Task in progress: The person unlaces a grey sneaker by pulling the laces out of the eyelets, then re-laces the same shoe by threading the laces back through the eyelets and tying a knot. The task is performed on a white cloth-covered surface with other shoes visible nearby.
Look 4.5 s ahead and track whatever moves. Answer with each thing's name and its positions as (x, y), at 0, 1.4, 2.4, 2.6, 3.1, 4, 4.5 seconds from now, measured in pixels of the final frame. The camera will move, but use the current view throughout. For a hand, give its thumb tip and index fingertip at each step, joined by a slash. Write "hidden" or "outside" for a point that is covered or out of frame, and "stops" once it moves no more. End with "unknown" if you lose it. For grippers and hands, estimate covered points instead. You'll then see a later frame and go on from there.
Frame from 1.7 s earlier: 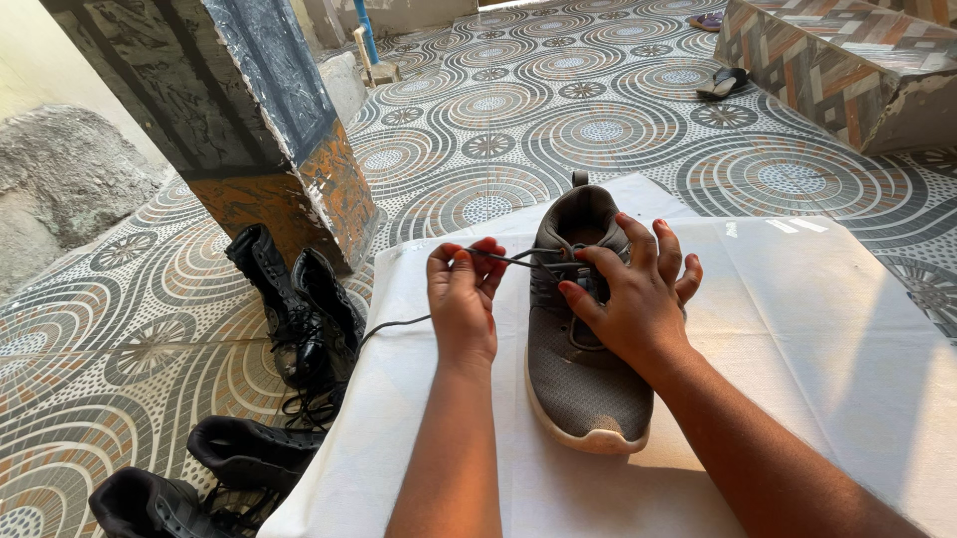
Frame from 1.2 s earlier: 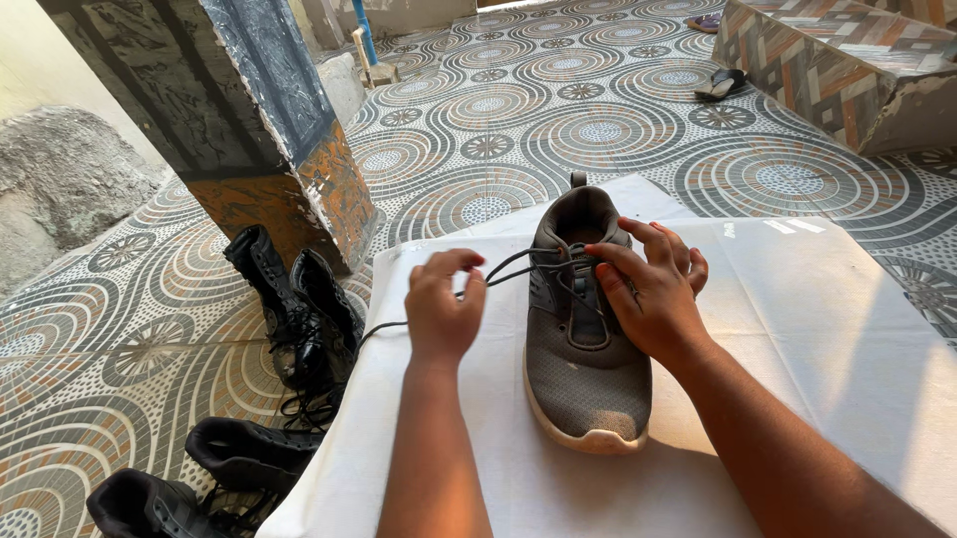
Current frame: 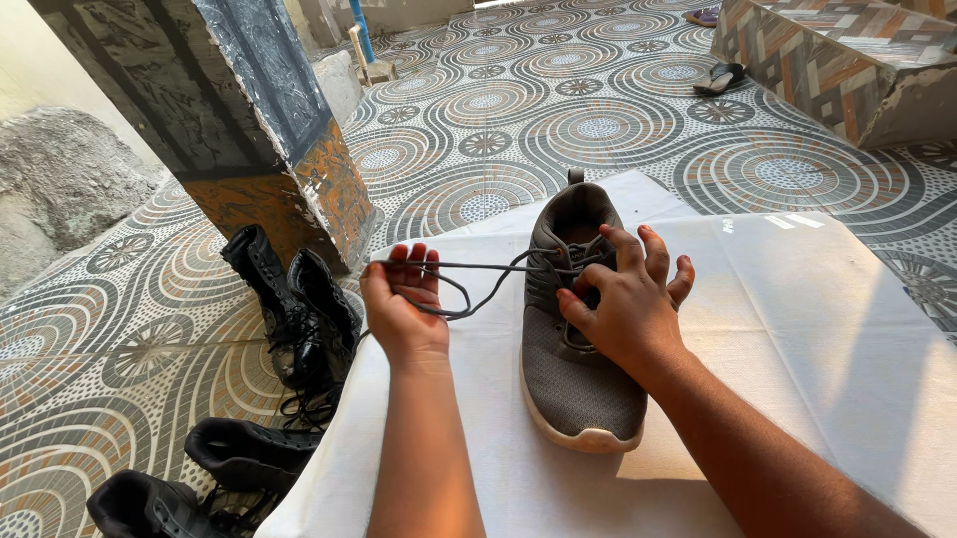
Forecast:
grey shoelace: (481, 269) (512, 275) (531, 276) (525, 270) (522, 264) (577, 284) (560, 263)
left hand: (378, 274)/(395, 267) (487, 270)/(499, 264) (546, 282)/(539, 276) (533, 274)/(527, 283) (504, 258)/(502, 240) (585, 333)/(598, 330) (485, 248)/(476, 242)
right hand: (560, 304)/(584, 301) (565, 301)/(580, 291) (604, 275)/(601, 246) (595, 286)/(596, 246) (595, 284)/(586, 252) (595, 293)/(591, 306) (624, 268)/(596, 270)

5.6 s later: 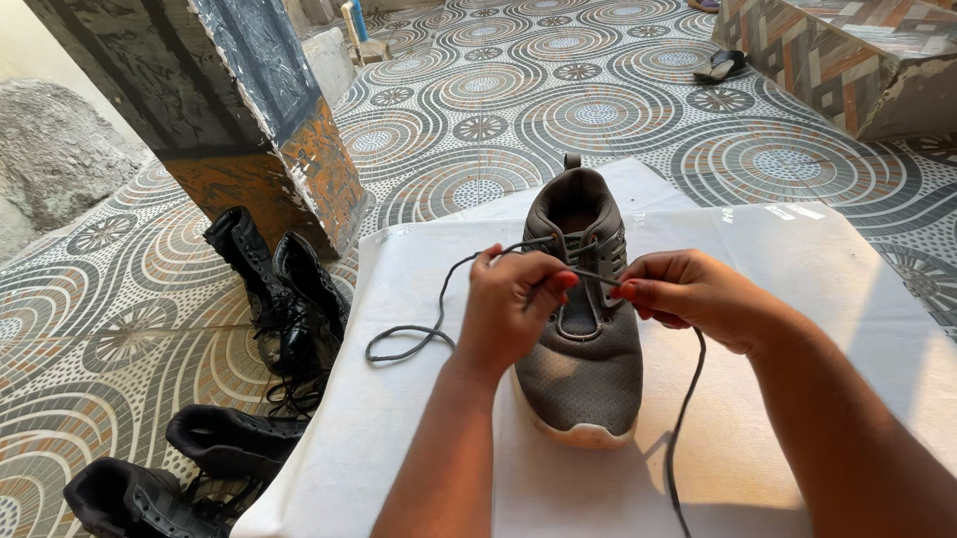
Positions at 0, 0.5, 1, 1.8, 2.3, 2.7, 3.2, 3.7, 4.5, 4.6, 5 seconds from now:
grey sneaker: (579, 314) (579, 314) (579, 314) (583, 317) (582, 318) (582, 319) (595, 316) (601, 316) stops
grey shoelace: (576, 272) (578, 281) (557, 254) (521, 255) (508, 259) (502, 263) (493, 265) (496, 271) stops
left hand: (567, 279)/(566, 278) (559, 268)/(538, 240) (527, 254)/(521, 247) (561, 265)/(570, 256) (558, 271)/(562, 263) (572, 280)/(574, 269) (584, 270)/(586, 258) (589, 260)/(582, 259) (581, 278)/(588, 261) (578, 276)/(584, 262) (577, 273)/(576, 270)
right hand: (626, 286)/(618, 299) (623, 278)/(611, 288) (640, 263)/(627, 265) (590, 291)/(604, 246) (584, 295)/(611, 260) (588, 294)/(614, 264) (613, 264)/(611, 252) (619, 259)/(613, 256) (615, 270)/(613, 252) (611, 276)/(613, 249) (600, 294)/(613, 259)

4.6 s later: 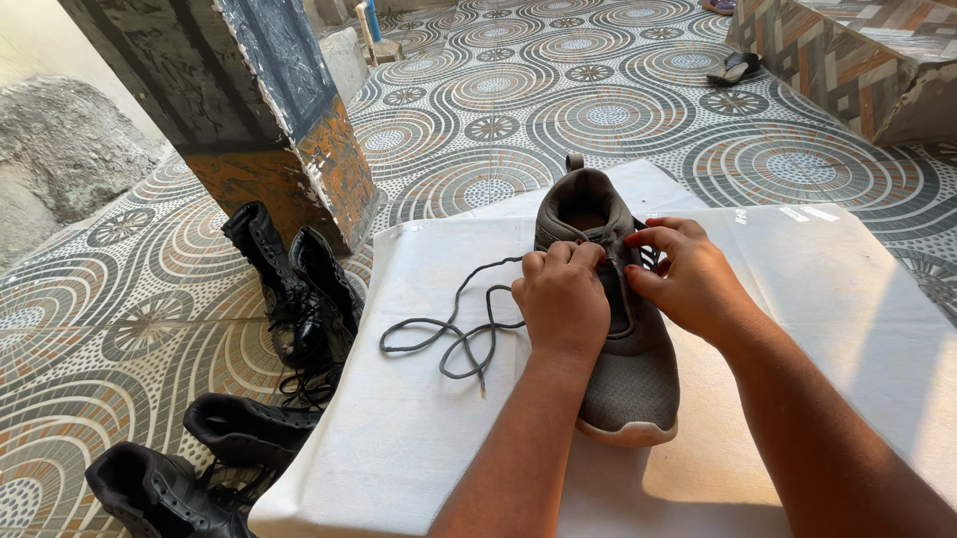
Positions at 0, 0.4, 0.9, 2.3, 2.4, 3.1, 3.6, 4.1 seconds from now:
grey shoelace: (511, 260) (513, 262) (513, 262) (532, 259) (533, 259) (529, 242) (588, 256) (661, 243)
left hand: (592, 270)/(598, 257) (591, 267)/(590, 264) (596, 264)/(590, 258) (616, 255)/(607, 251) (612, 255)/(607, 251) (592, 258)/(577, 241) (612, 278)/(605, 231) (608, 290)/(596, 239)
right hand: (625, 272)/(627, 245) (613, 289)/(627, 255) (621, 265)/(622, 253) (640, 250)/(633, 253) (647, 243)/(632, 252) (613, 271)/(612, 247) (628, 249)/(623, 242) (884, 172)/(882, 168)

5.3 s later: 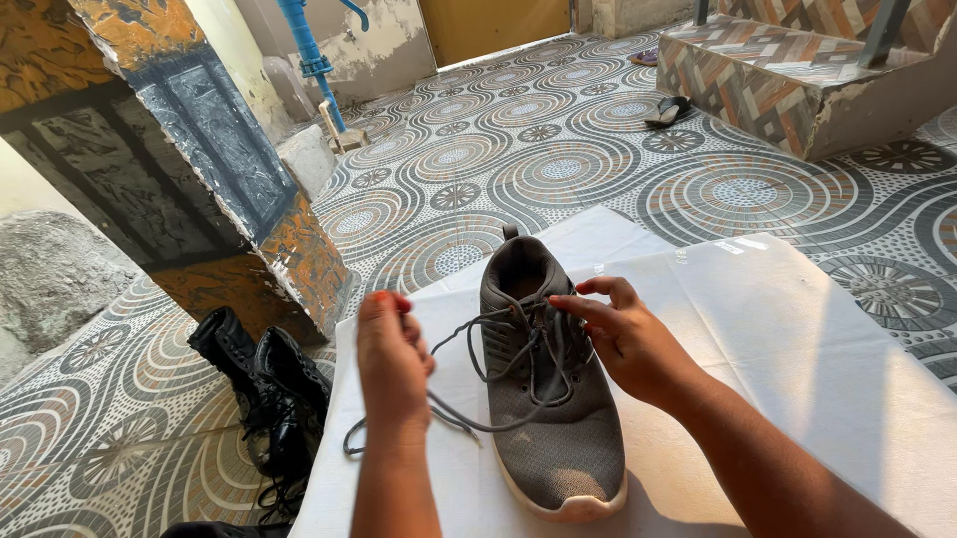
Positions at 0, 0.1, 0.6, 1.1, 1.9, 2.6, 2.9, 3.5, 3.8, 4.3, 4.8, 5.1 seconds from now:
grey shoelace: (501, 351) (483, 338) (473, 326) (475, 325) (566, 311) (588, 332) (579, 333) (561, 316) (569, 314) (572, 312) (570, 312) (558, 315)
left hand: (375, 296)/(406, 310) (310, 302)/(332, 311) (569, 316)/(568, 311) (569, 310)/(564, 309) (570, 344)/(559, 310) (566, 353)/(545, 315) (568, 350)/(547, 315) (553, 320)/(550, 319) (551, 320)/(552, 324) (541, 323)/(538, 325) stops
right hand: (588, 325)/(555, 300) (585, 326)/(556, 303) (604, 309)/(593, 307) (598, 311)/(585, 306) (604, 296)/(596, 299) (812, 250)/(844, 232) (599, 310)/(594, 294) (570, 330)/(569, 317) (590, 309)/(590, 304) (732, 248)/(736, 254) (665, 272)/(660, 244) (569, 322)/(564, 314)

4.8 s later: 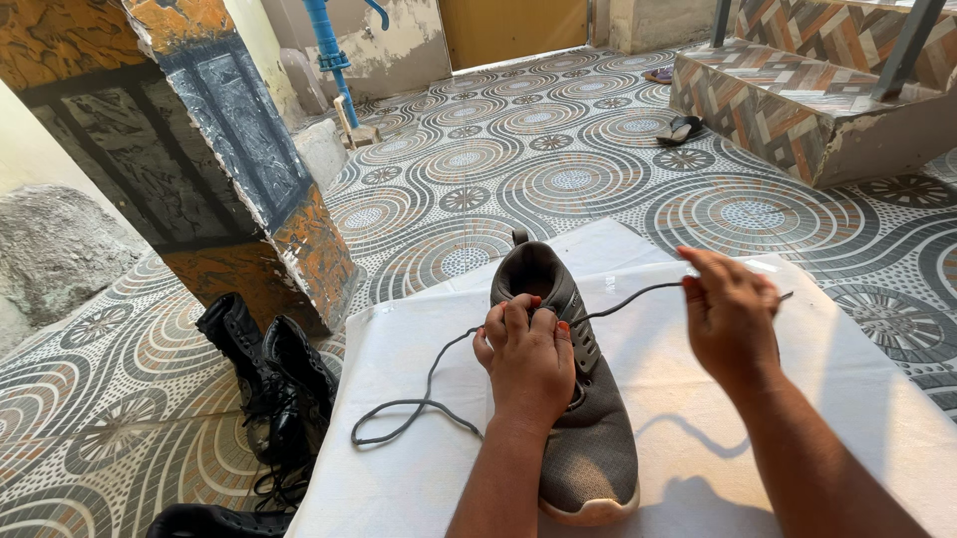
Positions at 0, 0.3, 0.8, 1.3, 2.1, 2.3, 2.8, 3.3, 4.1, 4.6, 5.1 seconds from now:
grey sneaker: (574, 384) (575, 382) (560, 381) (560, 381) (569, 375) (567, 377) (565, 379) (566, 376) (557, 371) stops
grey shoelace: (586, 317) (576, 319) (578, 319) (556, 322) (547, 324) (547, 324) (532, 326) (530, 326) (545, 318) (544, 318) (526, 329)
left hand: (563, 328)/(555, 322) (564, 324)/(558, 325) (512, 309)/(511, 312) (519, 339)/(508, 326) (563, 365)/(531, 287) (548, 357)/(525, 303) (509, 345)/(505, 350) (474, 318)/(490, 330) (460, 306)/(469, 327) (512, 349)/(516, 327) (519, 336)/(524, 333)
right hand: (684, 283)/(681, 255) (587, 326)/(582, 317) (633, 320)/(628, 303) (600, 330)/(599, 323) (562, 352)/(554, 296) (562, 348)/(554, 291) (562, 354)/(556, 295) (564, 351)/(558, 294) (600, 334)/(596, 318) (616, 317)/(617, 296) (535, 355)/(536, 318)

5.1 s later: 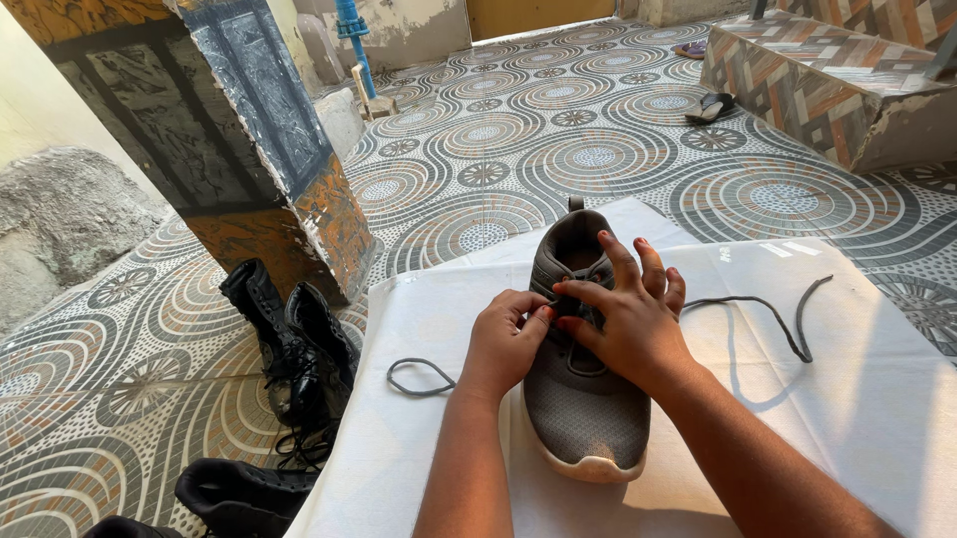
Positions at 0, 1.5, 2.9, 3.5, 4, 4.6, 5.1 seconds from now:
grey shoelace: (553, 303) (585, 294) (565, 291) stops
left hand: (547, 310)/(551, 308) (488, 295)/(493, 292) (600, 323)/(603, 310) (588, 309)/(589, 303) (597, 317)/(594, 308) (600, 319)/(596, 319) (599, 317)/(591, 316)
right hand: (560, 330)/(563, 294) (724, 262)/(718, 265) (617, 318)/(612, 311) (620, 318)/(615, 311) (624, 312)/(615, 307) (625, 311)/(614, 305) (610, 300)/(606, 302)

